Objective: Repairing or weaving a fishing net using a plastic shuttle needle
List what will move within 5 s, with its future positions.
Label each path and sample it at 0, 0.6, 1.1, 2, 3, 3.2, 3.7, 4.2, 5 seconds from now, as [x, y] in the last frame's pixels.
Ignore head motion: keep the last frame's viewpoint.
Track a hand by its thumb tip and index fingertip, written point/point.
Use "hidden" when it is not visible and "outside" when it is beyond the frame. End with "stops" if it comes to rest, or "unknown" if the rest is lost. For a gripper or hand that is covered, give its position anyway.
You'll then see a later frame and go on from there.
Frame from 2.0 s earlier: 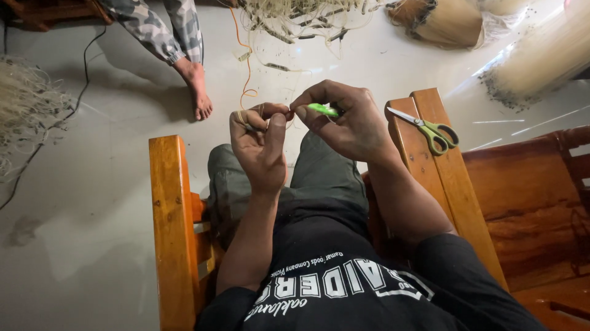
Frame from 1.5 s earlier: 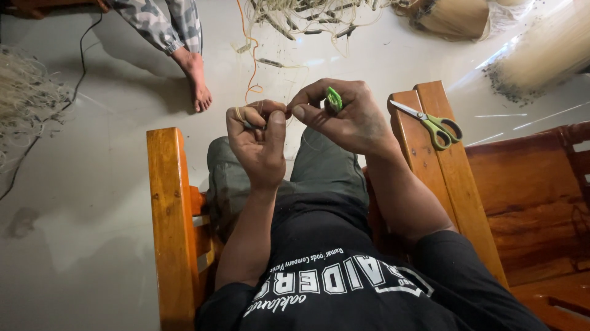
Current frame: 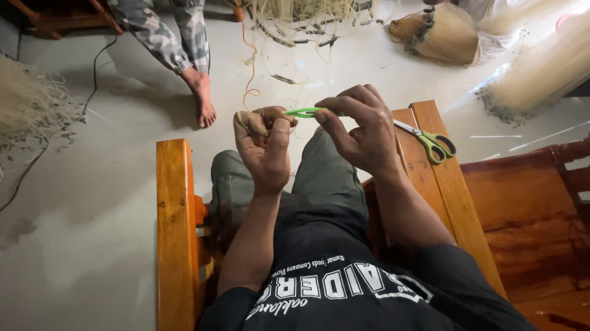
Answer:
green plastic netting needle: [318, 112] [276, 235] [314, 140] [337, 141] [374, 183] [391, 166] [442, 155] [450, 104] [488, 125]
fishing net line with metal sinkers: [253, 124] [270, 110] [260, 111] [263, 113] [241, 105] [238, 105] [231, 104] [267, 107] [256, 113]
left hand: [286, 120]/[263, 138] [305, 100]/[277, 117] [289, 105]/[265, 122] [292, 105]/[271, 123] [267, 93]/[241, 107] [262, 91]/[239, 106] [246, 92]/[228, 108] [295, 110]/[277, 118] [288, 114]/[260, 122]
right hand: [315, 110]/[316, 103] [286, 218]/[267, 214] [320, 147]/[313, 137] [323, 136]/[326, 117] [364, 183]/[355, 175] [380, 165]/[369, 164] [439, 156]/[426, 155] [442, 114]/[428, 119] outside/[578, 121]

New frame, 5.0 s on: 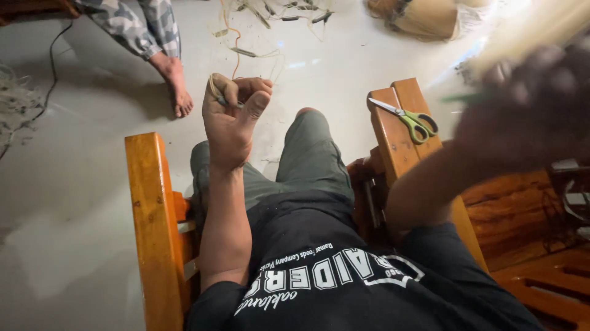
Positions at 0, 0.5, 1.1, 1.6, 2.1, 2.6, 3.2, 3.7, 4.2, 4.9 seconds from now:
green plastic netting needle: [475, 97] [515, 109] [560, 122] [302, 96] [326, 72] [313, 82] [312, 88] [313, 88] [288, 98] [261, 189]
fishing net line with metal sinkers: [229, 96] [215, 90] [207, 89] [226, 109] [217, 100] [225, 109] [225, 115] [224, 116] [215, 117] [234, 99]
left hand: [264, 96]/[233, 106] [251, 85]/[223, 98] [244, 84]/[214, 99] [274, 101]/[242, 118] [245, 96]/[230, 109] [254, 101]/[239, 116] [258, 105]/[244, 125] [259, 108]/[243, 125] [253, 107]/[233, 128] [267, 87]/[243, 107]

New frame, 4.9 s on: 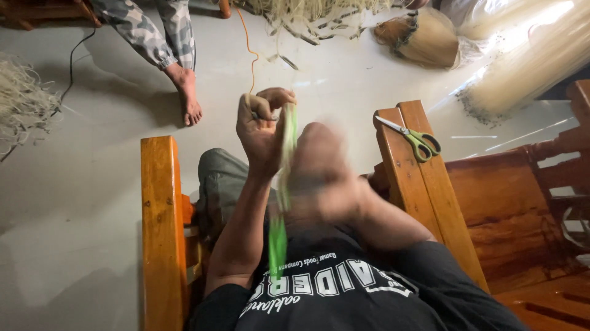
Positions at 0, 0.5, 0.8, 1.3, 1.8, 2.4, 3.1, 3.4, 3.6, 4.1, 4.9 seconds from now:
green plastic netting needle: [282, 193] [301, 137] [332, 107] [396, 152] [326, 166] [308, 162] [307, 120] [301, 99] [294, 105] [279, 133] [390, 243]
fishing net line with metal sinkers: [258, 110] [247, 107] [252, 112] [244, 101] [213, 96] [233, 107] [227, 114] [235, 125] [239, 125] [254, 116] [240, 114]
left hand: [289, 101]/[266, 119] [280, 105]/[252, 119] [287, 107]/[262, 124] [274, 94]/[253, 111] [243, 89]/[222, 106] [259, 103]/[235, 117] [194, 126]/[224, 114] [190, 139]/[234, 124] [186, 133]/[238, 124] [188, 127]/[264, 118] [264, 119]/[246, 123]
right hand: [280, 187]/[278, 186] [309, 144]/[302, 133] [346, 121]/[350, 83] [384, 159]/[376, 143] [320, 175]/[317, 181] [306, 171]/[316, 174] [313, 125]/[303, 118] [298, 98]/[299, 86] [293, 103]/[294, 94] [264, 135]/[286, 127] [369, 252]/[343, 241]

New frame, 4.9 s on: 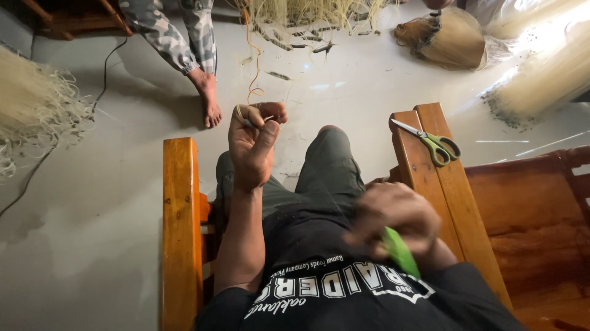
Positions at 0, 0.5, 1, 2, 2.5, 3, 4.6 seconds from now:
green plastic netting needle: [396, 248] [512, 232] [398, 257] [302, 106] [340, 225] [332, 190] [386, 80]
fishing net line with metal sinkers: [253, 118] [244, 110] [244, 100] [266, 123] [273, 119] [256, 114] [256, 104]
left hand: [275, 123]/[258, 127] [273, 111]/[250, 119] [270, 97]/[245, 104] [209, 116]/[260, 120] [215, 133]/[277, 125] [269, 119]/[261, 124] [268, 104]/[265, 111]
right hand: [374, 256]/[349, 245] [487, 236]/[465, 241] [362, 280]/[346, 260] [302, 114]/[304, 88] [316, 212]/[325, 236] [323, 198]/[316, 201] [390, 80]/[381, 89]

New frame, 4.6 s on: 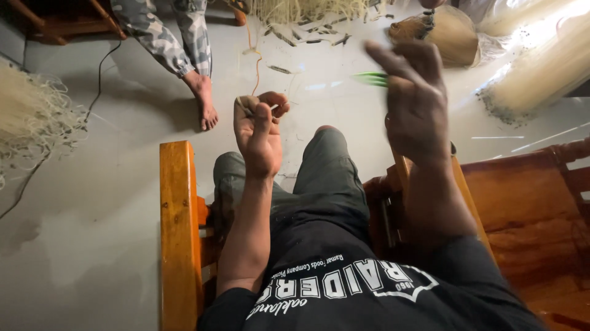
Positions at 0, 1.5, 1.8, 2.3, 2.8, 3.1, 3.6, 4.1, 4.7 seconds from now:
green plastic netting needle: [380, 80] [320, 136] [303, 78] [273, 100] [299, 133] [277, 213] [273, 220] stops
fishing net line with metal sinkers: [252, 107] [243, 99] [253, 106] [261, 105] [261, 96] [259, 99] [261, 108] [261, 114] [259, 117]
left hand: [263, 106]/[261, 113] [205, 109]/[236, 96] [226, 128]/[255, 109] [240, 100]/[264, 108] [263, 92]/[264, 100] [269, 96]/[260, 101] [249, 100]/[259, 106] [249, 105]/[260, 111] [252, 116]/[257, 117]
right hand: [383, 80]/[375, 89] [325, 162]/[310, 158] [310, 83]/[311, 74] [285, 108]/[281, 88] [301, 151]/[310, 142] [288, 207]/[271, 199] [286, 220]/[276, 213] [287, 220]/[275, 213] [289, 225]/[276, 217]

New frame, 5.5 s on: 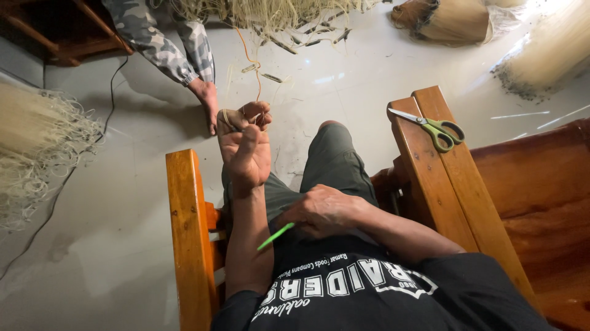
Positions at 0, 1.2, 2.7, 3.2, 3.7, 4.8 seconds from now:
green plastic netting needle: [281, 231] [293, 69] [397, 138] [329, 227] [315, 201] [281, 95]
fishing net line with metal sinkers: [240, 120] [248, 89] [245, 83] [251, 90] [242, 100] [256, 118]
left hand: [257, 127]/[243, 127] [239, 77]/[248, 87] [256, 72]/[257, 89] [285, 76]/[257, 99] [219, 85]/[235, 88] [235, 105]/[248, 101]
right hand: [296, 234]/[283, 230] [292, 67]/[293, 55] [399, 155]/[392, 141] [329, 228]/[312, 223] [321, 204]/[303, 196] [282, 99]/[280, 77]

